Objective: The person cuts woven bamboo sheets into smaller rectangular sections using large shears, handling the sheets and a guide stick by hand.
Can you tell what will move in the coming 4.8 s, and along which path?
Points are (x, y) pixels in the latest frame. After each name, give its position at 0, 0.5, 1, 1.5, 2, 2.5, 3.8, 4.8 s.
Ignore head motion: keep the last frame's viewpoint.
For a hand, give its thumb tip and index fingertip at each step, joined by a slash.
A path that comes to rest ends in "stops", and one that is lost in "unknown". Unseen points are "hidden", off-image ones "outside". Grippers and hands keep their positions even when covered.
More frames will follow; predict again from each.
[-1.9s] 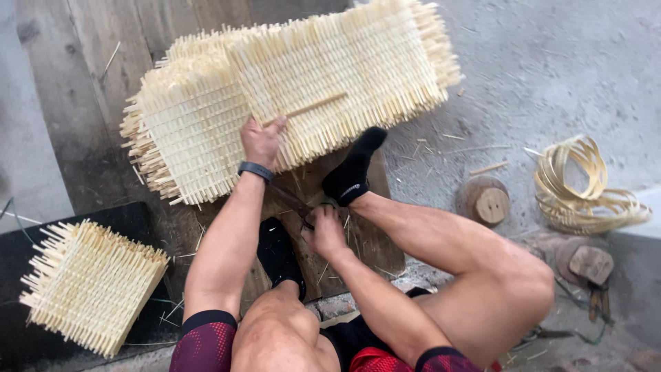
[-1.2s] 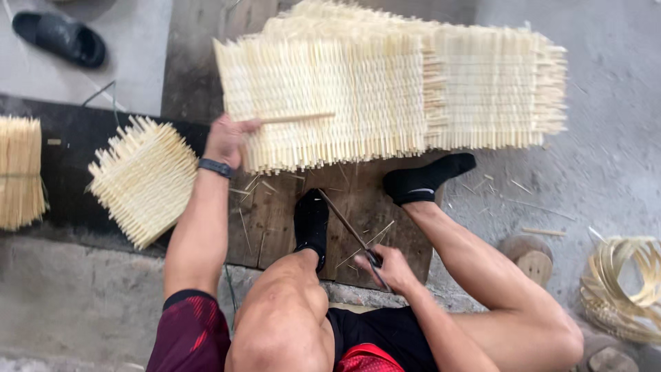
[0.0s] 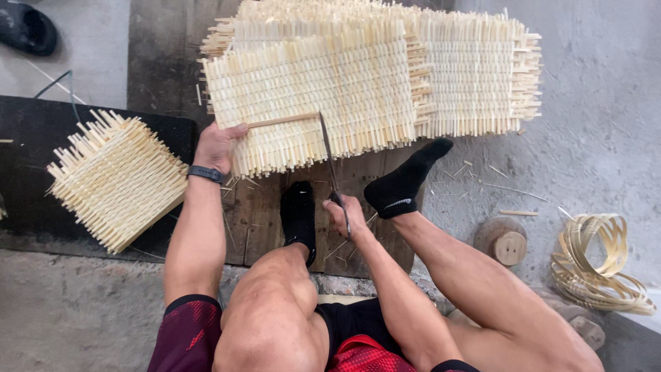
large metal shears: (334, 181) (335, 183) (339, 183) (337, 167) (340, 151) (335, 149) (332, 110) (342, 191)
bamboo guide stick: (277, 121) (272, 109) (295, 168) (299, 176) (294, 173) (294, 174) (292, 180) (272, 185)
woven bamboo sheet: (315, 98) (316, 100) (319, 95) (325, 96) (332, 98) (330, 99) (382, 88) (382, 88)
square woven bamboo piece: hidden hidden hidden hidden hidden hidden (279, 111) (249, 92)
left hand: (245, 125)/(240, 108) (276, 129)/(272, 131) (300, 151)/(303, 149) (307, 150)/(304, 153) (304, 157)/(307, 152) (304, 156)/(305, 157) (302, 161)/(305, 159) (289, 171)/(290, 174)
right hand: (326, 201)/(331, 211) (328, 204)/(333, 214) (332, 206)/(336, 212) (331, 194)/(333, 194) (331, 173)/(331, 178) (329, 172)/(330, 175) (327, 143)/(329, 150) (328, 203)/(352, 190)

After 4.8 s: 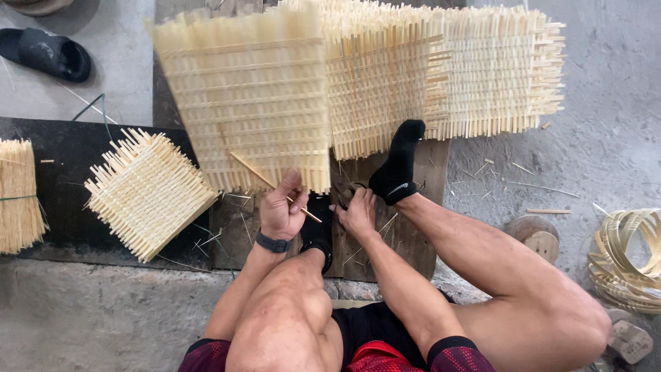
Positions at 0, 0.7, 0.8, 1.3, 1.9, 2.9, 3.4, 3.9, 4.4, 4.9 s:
large metal shears: (348, 192) (326, 190) stops
bamboo guide stick: (275, 187) (278, 180) (276, 173) (314, 97) (233, 165) (295, 161) (323, 159) (345, 184) (405, 179) (498, 136)
woven bamboo sheet: (380, 91) (380, 91) (380, 91) (372, 94) (266, 83) hidden hidden hidden hidden hidden
square woven bamboo piece: (250, 100) (395, 81) (394, 78) (366, 90) (249, 80) (136, 196) stops
long woven bamboo sheet: (485, 74) (485, 74) (485, 74) (485, 74) (485, 74) (485, 74) (485, 74) (391, 73) (392, 71) (425, 68)
left hand: (291, 173)/(292, 176) (307, 188)/(309, 176) (296, 174)/(301, 171) (331, 118)/(316, 113) (231, 143)/(228, 140) (178, 219)/(184, 216) (302, 159)/(304, 148) (264, 145)/(256, 147) (273, 124)/(249, 113) (272, 139)/(273, 138)
right hand: (335, 205)/(358, 192) (424, 117)/(426, 105) (426, 111)/(424, 95) (401, 107)/(401, 101) (444, 186)/(446, 188) (432, 181)/(434, 179) (323, 175)/(320, 168) (340, 192)/(351, 191) (392, 168)/(383, 177) (510, 126)/(506, 123)

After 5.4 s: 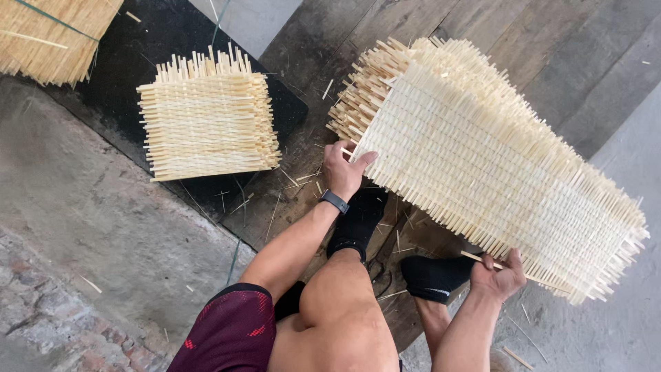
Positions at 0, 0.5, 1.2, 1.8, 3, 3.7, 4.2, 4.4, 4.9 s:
bamboo guide stick: (506, 269) (507, 265) (491, 268) (531, 298) (511, 273) (505, 268) (493, 250) (486, 222) (381, 157)
long woven bamboo sheet: (496, 181) (492, 175) (595, 227) (502, 197) (498, 181) (492, 173) (507, 170) (522, 172) (520, 171)
left hand: (375, 156)/(350, 146) (372, 159)/(358, 152) (470, 258)/(463, 253) (385, 162)/(374, 161) (380, 158)/(353, 152) (380, 164)/(370, 154) (370, 158)/(365, 145) (373, 159)/(372, 144) (382, 161)/(382, 149)
right hand: (518, 251)/(518, 244) (517, 246)/(516, 239) (518, 270)/(497, 260) (532, 277)/(540, 270) (507, 252)/(511, 249) (513, 251)/(510, 244) (493, 253)/(489, 253) (472, 237)/(474, 223) (394, 167)/(398, 162)

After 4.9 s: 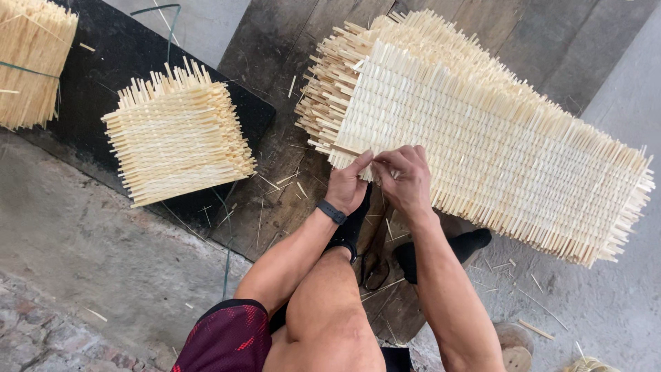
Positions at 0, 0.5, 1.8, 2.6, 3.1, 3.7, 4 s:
large metal shears: (376, 251) (376, 251) (414, 223) (404, 213) (402, 199) (410, 171) (419, 182)
bamboo guide stick: (362, 156) (378, 160) (366, 150) (362, 143) (355, 158) (361, 167) (360, 170)
long woven bamboo sheet: (487, 153) (487, 152) (472, 145) (458, 132) (466, 147) (474, 146) (478, 152)
left hand: (366, 158)/(365, 145) (363, 151)/(362, 145) (357, 143)/(355, 135) (382, 150)/(383, 148) (375, 162)/(377, 160) (377, 168)/(382, 167) (376, 172)/(379, 170)
right hand: (376, 163)/(380, 157) (387, 184)/(394, 177) (387, 226)/(380, 236) (379, 219)/(377, 231) (383, 207)/(380, 217) (386, 199)/(385, 196) (394, 199)/(388, 211)

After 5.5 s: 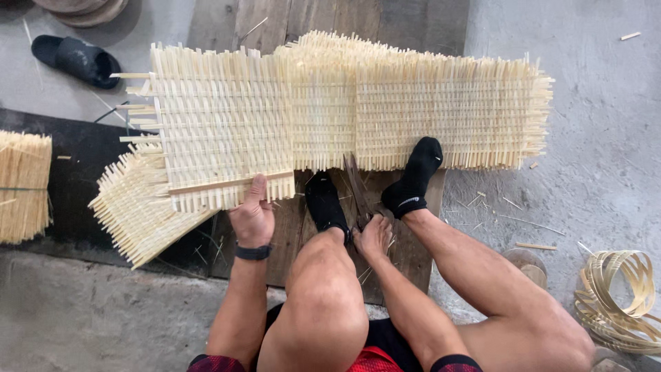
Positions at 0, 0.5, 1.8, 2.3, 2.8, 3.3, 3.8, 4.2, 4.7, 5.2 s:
large metal shears: (359, 202) hidden (367, 224) stops
bamboo guide stick: (229, 183) (263, 195) (513, 205) (605, 318) outside outside (658, 344) (414, 197) (336, 164) (340, 162)
long woven bamboo sheet: (449, 114) (449, 114) (449, 114) (449, 114) (432, 117) (445, 104) (468, 110) (392, 153) (400, 152) (399, 155)
square woven bamboo piece: (220, 126) (271, 158) (159, 194) (157, 188) stops
left hand: (259, 180)/(249, 175) (293, 212)/(292, 204) (145, 228)/(110, 230) (349, 132)/(339, 110) (368, 132)/(330, 121) (387, 126)/(370, 117) (413, 131)/(404, 118) (322, 162)/(319, 145) (324, 166)/(318, 148) (329, 162)/(320, 151)
right hand: (352, 227)/(375, 219) (305, 229)/(309, 209) (482, 228)/(489, 235) outside outside outside (602, 371)/(612, 371) (449, 225)/(449, 219) (373, 170)/(370, 168) (372, 168)/(370, 167)

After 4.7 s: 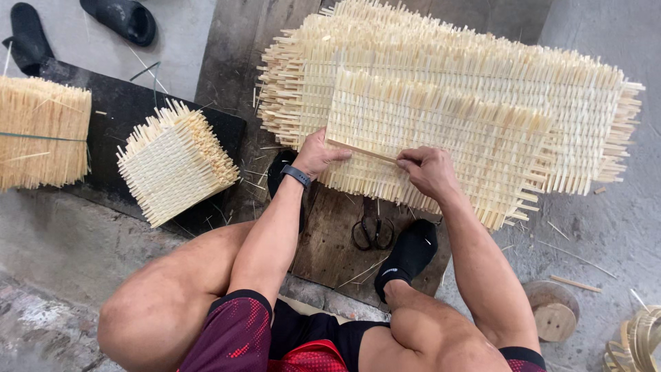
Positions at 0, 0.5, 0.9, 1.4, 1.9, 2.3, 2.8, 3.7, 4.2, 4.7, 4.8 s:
large metal shears: (371, 219) (371, 219) (375, 218) (390, 213) (429, 256) (422, 240) (414, 215) (422, 200) (423, 187) (524, 201) (539, 217)
bamboo guide stick: (364, 152) (369, 150) (369, 147) (410, 129) (372, 141) (370, 147) (370, 148) (380, 154) (381, 157) (509, 110) (508, 74)
long woven bamboo sheet: (436, 145) (435, 147) (425, 143) (444, 120) (415, 136) (421, 138) (422, 135) (433, 139) (431, 140) (500, 86) (497, 87)
left hand: (350, 153)/(348, 132) (356, 149)/(349, 136) (351, 142)/(342, 127) (369, 115)/(367, 90) (347, 136)/(331, 117) (347, 145)/(342, 129) (344, 147)/(340, 130) (354, 152)/(349, 134) (354, 155)/(351, 137) (424, 100)/(423, 70) (466, 81)/(455, 47)
right hand: (402, 163)/(401, 159) (402, 160)/(401, 157) (376, 224)/(390, 221) (386, 229)/(399, 214) (421, 281)/(419, 276) (410, 258)/(406, 258) (403, 230)/(401, 244) (409, 221)/(411, 232) (409, 216)/(412, 217) (530, 189)/(503, 197) (541, 184)/(535, 206)

